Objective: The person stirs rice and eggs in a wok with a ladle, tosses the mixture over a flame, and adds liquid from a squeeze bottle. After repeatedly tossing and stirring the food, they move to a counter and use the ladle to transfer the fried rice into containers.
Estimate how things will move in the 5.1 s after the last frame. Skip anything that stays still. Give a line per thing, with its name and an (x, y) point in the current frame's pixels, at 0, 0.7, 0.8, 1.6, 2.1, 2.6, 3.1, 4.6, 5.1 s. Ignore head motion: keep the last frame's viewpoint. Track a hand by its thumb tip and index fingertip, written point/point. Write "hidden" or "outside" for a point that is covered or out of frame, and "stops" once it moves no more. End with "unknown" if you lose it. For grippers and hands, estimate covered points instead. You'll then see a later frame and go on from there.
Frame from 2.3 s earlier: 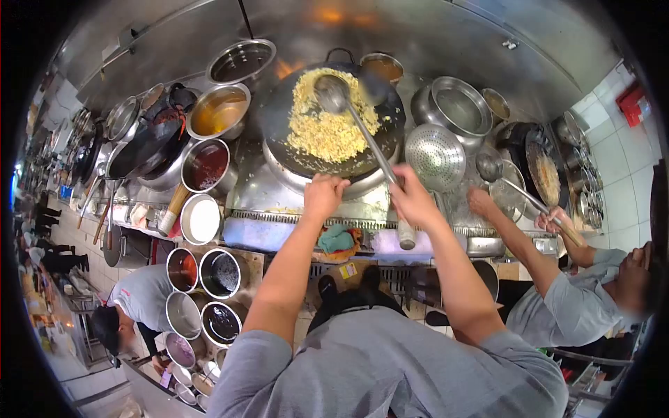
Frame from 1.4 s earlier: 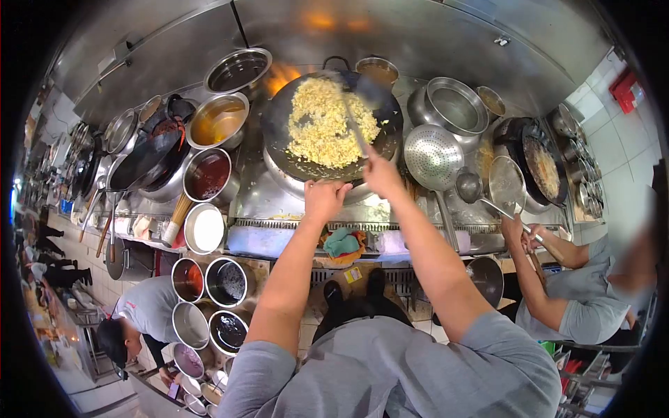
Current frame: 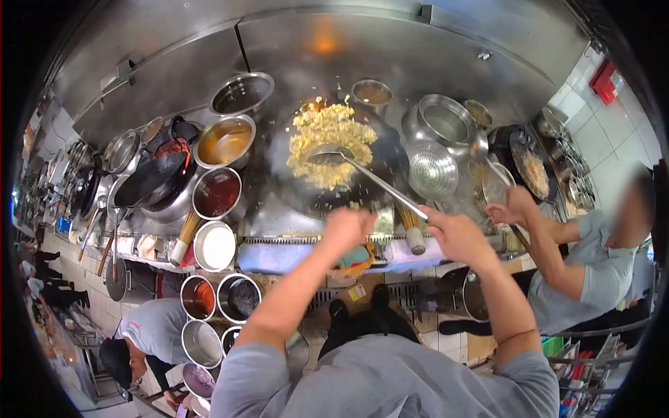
large black wok: (337, 161) (335, 164) (331, 149) (338, 144) (342, 176) (336, 154) (337, 168) (340, 140) (340, 157)
steel ladle with wooden handle: (374, 180) (373, 185) (393, 208) (353, 168) (420, 215) (399, 202) (375, 168) (386, 110) (394, 162)
egg fried rice: (329, 144) (327, 131) (326, 144) (336, 146) (338, 177) (334, 149) (329, 134) (353, 128) (338, 147)
left hand: (374, 219)/(365, 223) (372, 221)/(366, 225) (365, 202)/(356, 207) (356, 197)/(350, 201) (384, 208)/(373, 212) (370, 212)/(360, 218) (376, 229)/(367, 235) (361, 199)/(352, 203) (370, 207)/(364, 211)
right hand: (435, 224)/(425, 201) (428, 242)/(422, 219) (448, 254)/(443, 230) (387, 208)/(385, 192) (494, 250)/(475, 226) (459, 249)/(448, 226) (422, 218)/(413, 195) (397, 73)/(406, 90) (444, 115)/(444, 134)

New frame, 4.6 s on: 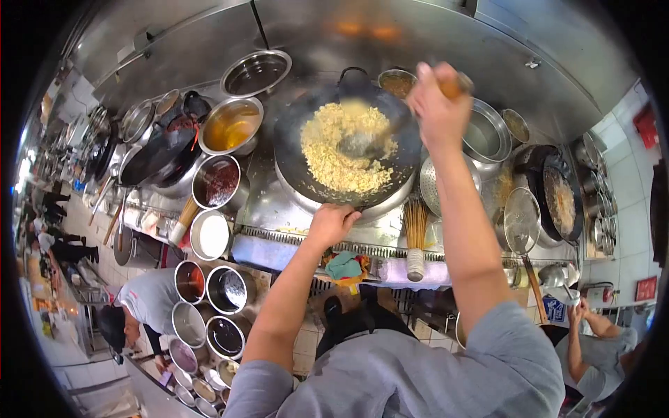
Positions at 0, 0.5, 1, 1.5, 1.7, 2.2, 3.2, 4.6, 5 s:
large black wok: (347, 143) (341, 166) (334, 210) (326, 179) (334, 203) (331, 222) (331, 161) (336, 202) (340, 186)
steel ladle with wooden handle: (392, 127) (387, 202) (390, 218) (364, 209) (355, 198) (376, 238) (347, 208) (366, 206) (367, 190)
egg fried rice: (345, 147) (332, 163) (323, 189) (311, 182) (315, 154) (315, 176) (320, 181) (319, 161) (328, 155)
left hand: (360, 215)/(351, 216) (367, 227)/(360, 229) (377, 259)/(364, 261) (373, 231)/(363, 236) (372, 275)/(362, 278) (374, 283)/(362, 286) (374, 240)/(362, 242) (367, 273)/(357, 277) (369, 269)/(359, 269)
right hand: (414, 80)/(423, 103) (466, 152)/(460, 178) (467, 96)/(471, 127) (451, 118)/(452, 148) (436, 137)/(438, 160) (451, 145)/(463, 171) (403, 150)/(414, 173) (430, 158)/(441, 176) (430, 143)/(442, 161)

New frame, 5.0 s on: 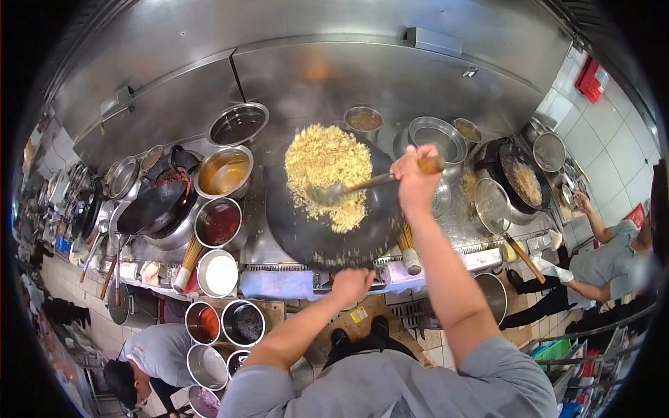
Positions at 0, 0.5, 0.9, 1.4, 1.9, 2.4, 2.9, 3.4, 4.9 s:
large black wok: (336, 205) (340, 216) (337, 209) (322, 186) (328, 172) (332, 173) (334, 177) (333, 176) (336, 196)
steel ladle with wooden handle: (368, 184) (385, 193) (371, 191) (343, 136) (373, 142) (368, 125) (368, 142) (366, 149) (359, 174)
egg fried rice: (328, 172) (330, 170) (326, 169) (305, 168) (323, 166) (337, 168) (339, 175) (333, 170) (332, 175)
left hand: (374, 268)/(365, 273) (379, 270)/(368, 276) (380, 272)/(369, 278) (371, 241)/(361, 248) (356, 224)/(349, 226) (355, 225)/(346, 229) (356, 225)/(346, 228) (358, 224)/(349, 228) (376, 260)/(368, 266)
right hand: (404, 142)/(414, 152) (413, 136)/(426, 148) (411, 150)/(420, 160) (400, 47)/(404, 65) (388, 83)/(396, 96) (362, 73)/(370, 87) (360, 79)/(366, 92) (386, 109)/(393, 123) (393, 128)/(404, 134)

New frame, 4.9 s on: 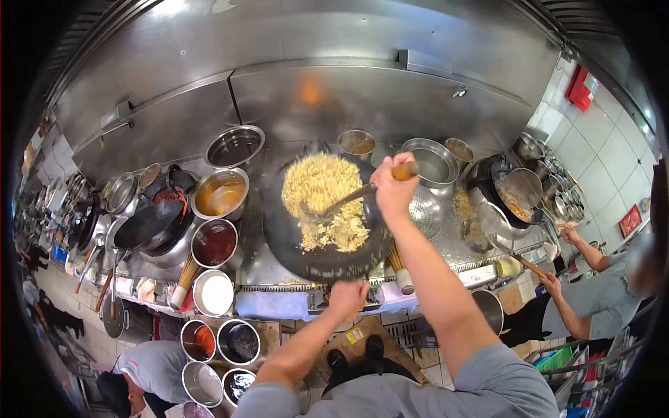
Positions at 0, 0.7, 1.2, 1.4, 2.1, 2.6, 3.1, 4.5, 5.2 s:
large black wok: (329, 218) (320, 208) (321, 203) (321, 203) (326, 202) (328, 202) (325, 199) (318, 215) (321, 198)
steel ladle with wooden handle: (350, 198) (346, 239) (348, 217) (350, 203) (334, 194) (390, 197) (349, 208) (365, 240) (359, 173)
egg fried rice: (325, 199) (318, 209) (318, 200) (319, 200) (321, 197) (324, 204) (325, 201) (318, 219) (323, 201)
left hand: (370, 280)/(361, 286) (357, 248)/(348, 253) (345, 247)/(339, 246) (341, 247)/(338, 246) (337, 255)/(328, 243) (352, 242)/(343, 241) (342, 245)/(336, 251) (365, 248)/(356, 255) (348, 244)/(342, 246)
right hand: (383, 152)/(393, 158) (395, 243)/(381, 247) (376, 257)/(377, 240) (379, 238)/(376, 216) (355, 229)/(354, 214) (431, 221)/(423, 211) (379, 244)/(378, 231) (427, 267)/(411, 249) (419, 230)/(407, 215)

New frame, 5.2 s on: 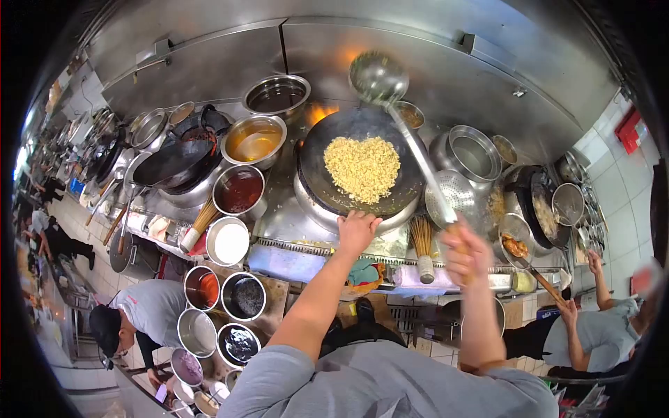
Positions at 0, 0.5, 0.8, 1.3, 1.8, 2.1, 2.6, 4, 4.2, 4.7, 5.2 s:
steel ladle with wooden handle: (414, 147) (386, 176) (392, 168) (411, 156) (414, 195) (392, 213) (405, 217) (419, 192) (398, 190) (405, 180) (409, 209)
teal cloth: (363, 273) (363, 273) (363, 273) (363, 273) (363, 273) (363, 273) (363, 273) (375, 274) (372, 267) (353, 220) (354, 218)
egg fried rice: (362, 167) (362, 167) (363, 167) (362, 164) (365, 173) (365, 169) (363, 186) (356, 171) (360, 171) (365, 174) (369, 165)
left hand: (380, 218)/(372, 219) (379, 218)/(371, 219) (379, 218)/(371, 220) (378, 218)/(369, 220) (378, 217)/(372, 218) (380, 220)/(376, 218) (392, 236)/(387, 237) (375, 267)/(373, 250) (368, 265)/(364, 249) (355, 203)/(355, 211) (359, 208)/(358, 211)
right hand: (462, 225)/(453, 205) (409, 212)/(406, 204) (409, 211)/(412, 198) (417, 201)/(419, 186) (441, 240)/(438, 220) (427, 258)/(425, 236) (454, 261)/(443, 236) (438, 241)/(441, 228) (409, 222)/(407, 215) (418, 210)/(413, 208) (433, 248)/(429, 228)

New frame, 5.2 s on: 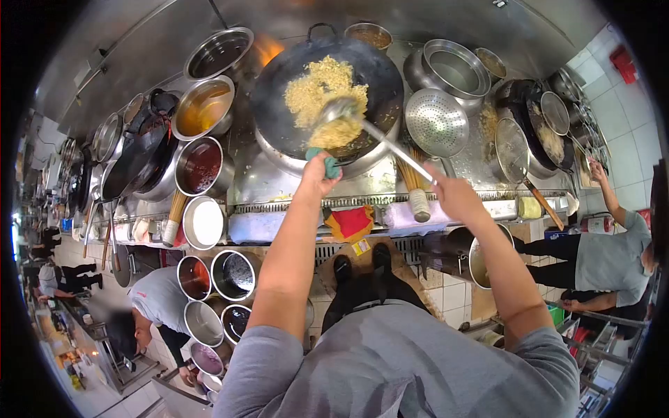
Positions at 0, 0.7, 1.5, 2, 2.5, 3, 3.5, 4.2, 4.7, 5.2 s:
large black wok: (327, 101) (326, 141) (323, 118) (329, 116) (327, 120) (337, 123) (335, 130) (455, 262) (465, 352) (472, 369)
steel ladle with wooden handle: (386, 142) (416, 210) (383, 180) (415, 143) (385, 207) (390, 188) (358, 218) (466, 378) (446, 410) (445, 407)
teal cloth: (325, 162) (333, 210) (336, 180) (336, 192) (337, 180) (329, 218) (324, 218) (366, 322) (434, 333) (455, 332)
egg fried rice: (326, 100) (315, 150) (311, 137) (322, 97) (344, 140) (331, 109) (340, 141) (464, 280) (466, 370) (474, 379)
left hand: (329, 149)/(329, 153) (338, 186)/(341, 190) (337, 169)/(339, 173) (345, 186)/(342, 184) (341, 175)/(345, 178) (331, 208)/(327, 202) (338, 208)/(337, 210) (382, 326)/(379, 327) (441, 345)/(437, 346) (458, 345)/(454, 342)
right hand: (421, 184)/(414, 160) (499, 274)/(482, 236) (455, 238)/(439, 208) (412, 203)/(426, 177) (405, 204)/(392, 208) (420, 204)/(413, 207) (368, 243)/(357, 239) (452, 396)/(449, 386) (433, 413)/(435, 408) (422, 410)/(426, 402)

